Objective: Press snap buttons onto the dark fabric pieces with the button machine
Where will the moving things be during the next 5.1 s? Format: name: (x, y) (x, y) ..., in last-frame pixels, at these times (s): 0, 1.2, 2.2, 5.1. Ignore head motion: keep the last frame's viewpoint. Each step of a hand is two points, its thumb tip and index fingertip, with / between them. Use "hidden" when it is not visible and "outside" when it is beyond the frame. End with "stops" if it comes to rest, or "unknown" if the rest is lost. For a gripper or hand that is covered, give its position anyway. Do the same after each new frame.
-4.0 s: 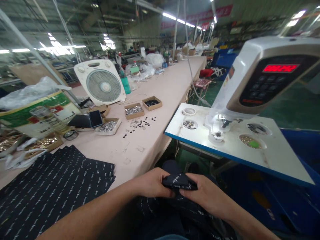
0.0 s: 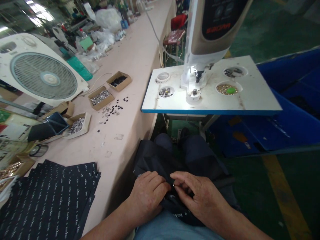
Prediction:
left hand: (158, 190)/(168, 189) (171, 195)/(170, 195) (172, 192)/(169, 189) unknown
right hand: (180, 187)/(169, 177) (180, 191)/(165, 176) (179, 185)/(168, 170) (129, 136)/(128, 135)

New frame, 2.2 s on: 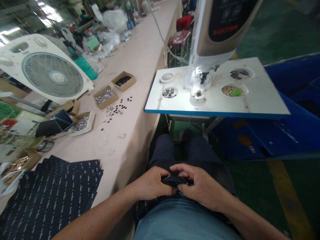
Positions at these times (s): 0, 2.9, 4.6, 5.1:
snap button cap: hidden (130, 135) (204, 85) (204, 82)
right hand: (180, 186)/(169, 170) (132, 136)/(131, 134) (205, 83)/(210, 82) (206, 81)/(209, 80)

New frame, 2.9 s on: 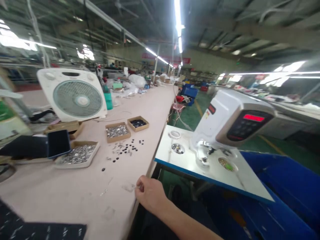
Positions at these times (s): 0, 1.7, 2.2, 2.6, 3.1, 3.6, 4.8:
dark printed fabric piece: hidden hidden hidden hidden outside outside (213, 191)
snap button cap: (137, 187) (211, 156) (211, 154) hidden hidden hidden hidden
right hand: (139, 190)/(137, 187) (211, 155)/(215, 155) (212, 154)/(214, 154) (215, 214)/(204, 193) outside (224, 228)/(222, 232) (215, 164)/(217, 171)

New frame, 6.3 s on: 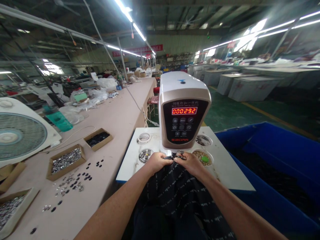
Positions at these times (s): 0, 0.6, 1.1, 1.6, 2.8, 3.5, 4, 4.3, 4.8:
dark printed fabric piece: (182, 200) (182, 201) (183, 202) (183, 201) hidden outside hidden hidden hidden

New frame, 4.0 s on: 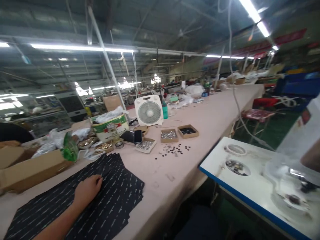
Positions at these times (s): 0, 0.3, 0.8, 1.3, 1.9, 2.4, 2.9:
dark printed fabric piece: (87, 203) (96, 227) outside outside outside outside outside
left hand: (100, 178)/(101, 181) (135, 198)/(135, 201) (166, 228)/(165, 193) (181, 206)/(176, 208) (199, 233)/(191, 218) (188, 213)/(192, 218) (194, 231)/(190, 227)

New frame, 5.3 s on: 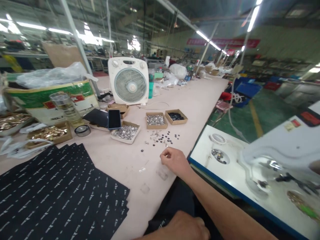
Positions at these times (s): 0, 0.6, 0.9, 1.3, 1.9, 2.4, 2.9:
dark printed fabric piece: (167, 217) outside outside outside outside outside outside
small metal snap part: (162, 157) outside outside outside outside outside hidden
right hand: (165, 158)/(163, 160) outside outside outside outside outside outside

